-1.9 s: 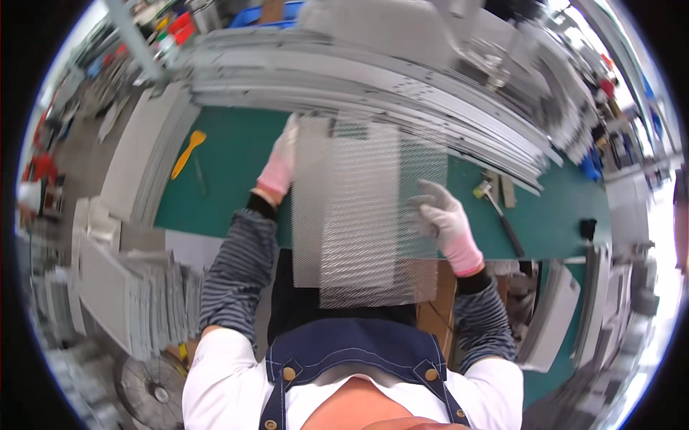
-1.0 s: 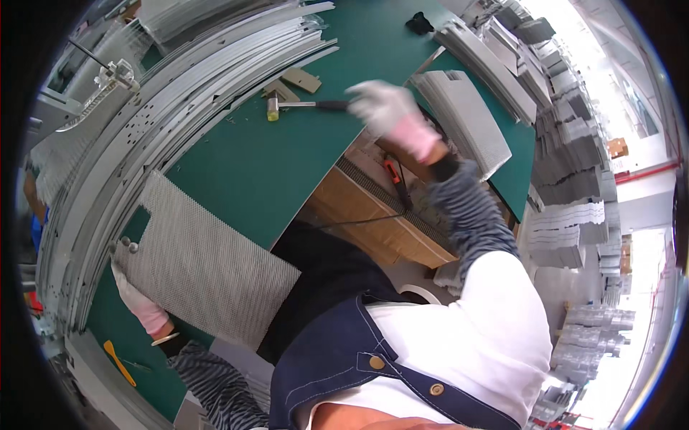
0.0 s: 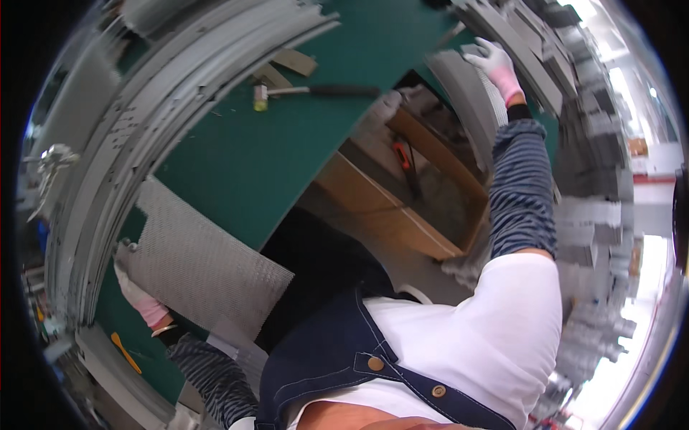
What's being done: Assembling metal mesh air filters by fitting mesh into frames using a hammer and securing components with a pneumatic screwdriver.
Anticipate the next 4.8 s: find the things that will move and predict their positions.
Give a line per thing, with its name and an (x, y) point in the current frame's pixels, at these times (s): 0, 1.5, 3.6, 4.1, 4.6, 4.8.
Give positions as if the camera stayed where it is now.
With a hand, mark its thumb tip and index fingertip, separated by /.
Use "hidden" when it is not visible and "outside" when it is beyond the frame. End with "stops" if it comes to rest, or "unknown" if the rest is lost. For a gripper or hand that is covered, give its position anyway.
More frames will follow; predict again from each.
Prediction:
notched metal mesh sheet: (202, 261) (201, 263) (177, 282) (232, 314) (236, 287) (237, 287)
notched metal mesh sheet: (476, 102) (485, 116) (171, 297) hidden hidden hidden
beige latch handle: (295, 62) (295, 62) (295, 62) (295, 62) (300, 61) (311, 47)
left hand: (133, 257)/(127, 241) (121, 260)/(120, 240) (110, 291)/(103, 277) (139, 334)/(119, 317) (199, 257)/(195, 253) (199, 247)/(192, 236)
right hand: (467, 55)/(477, 39) (469, 85)/(478, 50) (255, 270)/(243, 259) (214, 266)/(202, 254) (300, 59)/(317, 46) (317, 52)/(315, 39)

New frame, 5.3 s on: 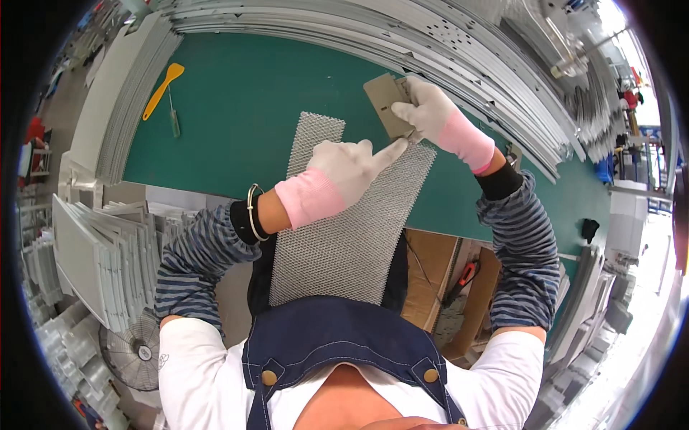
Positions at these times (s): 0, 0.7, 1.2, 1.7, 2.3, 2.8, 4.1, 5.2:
notched metal mesh sheet: (342, 228) (347, 219) (348, 216) (353, 220) (326, 225) (331, 225) (333, 226) (349, 259)
beige latch handle: (388, 104) (380, 131) (378, 131) (373, 144) (366, 142) (360, 138) (376, 151) (416, 207)
aluminium frame strip: hidden hidden hidden hidden hidden hidden (453, 89) (303, 119)
left hand: (363, 168)/(399, 141) (350, 138)/(345, 131) (334, 126)/(336, 122) (353, 128)/(359, 126) (350, 123)/(353, 122) (339, 108)/(347, 92) (315, 124)/(324, 110) (336, 160)/(347, 110)
right hand: (392, 104)/(388, 99) (388, 134)/(380, 122) (386, 130)/(373, 119) (380, 169)/(376, 150) (376, 168)/(377, 151) (373, 165)/(365, 117) (470, 93)/(467, 79) (459, 190)/(437, 164)

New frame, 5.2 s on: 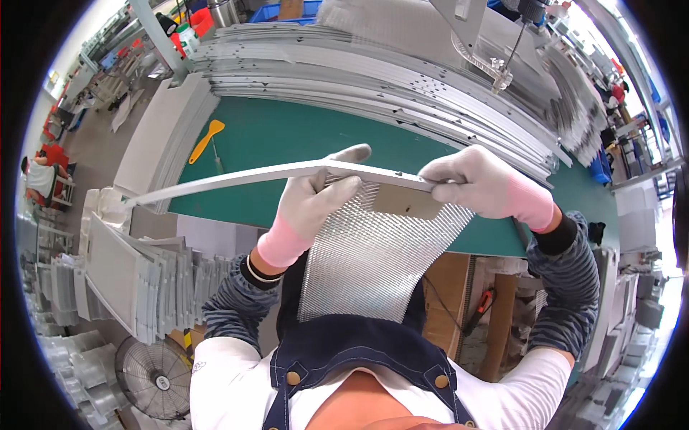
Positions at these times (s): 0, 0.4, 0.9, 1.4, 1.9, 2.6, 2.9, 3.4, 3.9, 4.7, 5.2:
notched metal mesh sheet: (368, 253) (385, 255) (405, 252) (453, 263) (376, 198) (222, 70) (289, 114) (384, 260) (406, 291) (379, 279) (372, 280)
beige latch handle: (407, 201) (403, 212) (462, 201) (514, 232) (425, 103) (110, 77) (148, 86) (478, 257) (489, 306) (458, 294) (450, 294)
aluminium frame strip: (328, 167) (355, 179) (404, 122) (460, 171) (359, 71) (211, 141) (277, 181) (407, 195) (379, 232) (360, 215) (358, 205)
left hand: (355, 180)/(360, 152) (336, 179)/(339, 156) (350, 213)/(347, 193) (456, 222)/(444, 219) (322, 166)/(321, 179) (170, 140)/(191, 108) (248, 166)/(260, 158) (365, 236)/(360, 223) (348, 245)/(345, 236) (310, 216)/(329, 166) (339, 224)/(345, 221)
right hand: (440, 193)/(423, 180) (478, 232)/(462, 215) (467, 194)/(457, 164) (517, 221)/(518, 190) (492, 127)/(479, 117) (338, 11)/outside (436, 40)/(430, 31) (406, 342)/(391, 316) (427, 255)/(438, 254) (359, 237)/(369, 233) (361, 243)/(367, 212)

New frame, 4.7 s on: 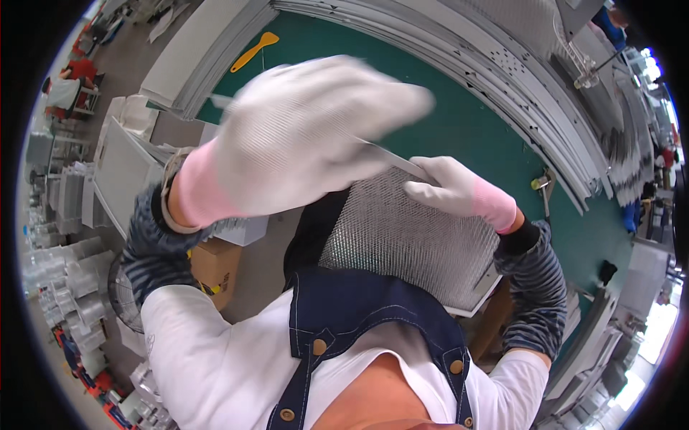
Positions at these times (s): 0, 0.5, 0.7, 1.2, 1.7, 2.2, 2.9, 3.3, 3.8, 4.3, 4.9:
notched metal mesh sheet: (409, 239) (403, 238) (400, 233) (396, 243) (395, 208) (564, 136) (392, 203) (398, 205) (386, 201) (418, 214) (402, 197)
aluminium frame strip: (401, 163) (390, 153) (381, 150) (378, 159) (395, 153) (535, 211) (328, 142) (390, 198) (386, 201) (418, 214) (402, 197)
left hand: (367, 152)/(413, 100) (384, 168)/(390, 166) (371, 157)/(380, 156) (371, 166)/(375, 146) (322, 155)/(333, 141) outside (363, 96)/(394, 26) (401, 127)/(449, 73) (452, 147)/(448, 136) (497, 195)/(492, 175) (484, 120)/(495, 80)
right hand: (403, 188)/(410, 186) (402, 194)/(415, 163) (388, 184)/(391, 155) (388, 214)/(403, 173) (429, 272)/(431, 212) (592, 203)/(590, 164) (542, 153)/(511, 103) (573, 165)/(526, 157) (480, 167)/(528, 133) (514, 206)/(551, 191) (523, 164)/(512, 151)

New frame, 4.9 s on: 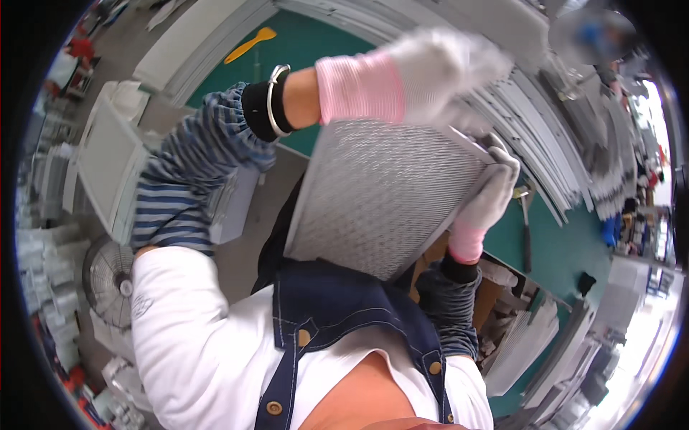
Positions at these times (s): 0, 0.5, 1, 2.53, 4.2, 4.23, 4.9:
notched metal mesh sheet: (382, 193) (423, 156) (370, 88) (389, 52) (374, 43) (372, 42) (372, 56)
beige latch handle: hidden (336, 156) hidden (347, 8) (333, 5) (331, 6) (326, 13)
aluminium frame strip: (382, 193) (422, 161) (370, 88) (402, 37) (382, 26) (380, 25) (388, 45)
yellow-tipped hammer with black handle: (526, 228) (526, 228) (526, 228) (616, 106) (507, 192) stops
orange power screwdriver with grey screw feeder: hidden hidden hidden hidden (608, 56) (610, 58) (595, 65)
left hand: (465, 119)/(478, 82) (321, 108)/(333, 128) (429, 214)/(446, 184) (469, 119)/(472, 99) (471, 128)/(490, 109) (473, 129)/(492, 110) (477, 142)/(460, 122)
right hand: (502, 166)/(492, 153) (557, 160)/(550, 142) (429, 223)/(448, 220) (587, 111)/(580, 98) unknown

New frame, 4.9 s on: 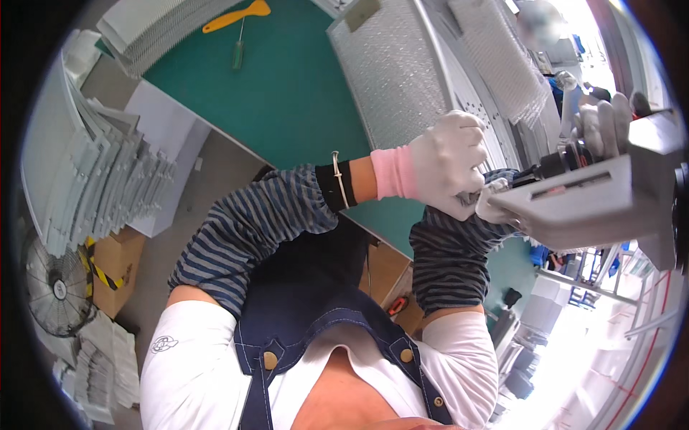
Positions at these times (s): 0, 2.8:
notched metal mesh sheet: (393, 81) (412, 237)
beige latch handle: (363, 13) (415, 218)
aluminium frame strip: (415, 75) (431, 218)
left hand: (471, 201)/(463, 180) (395, 205)/(419, 186)

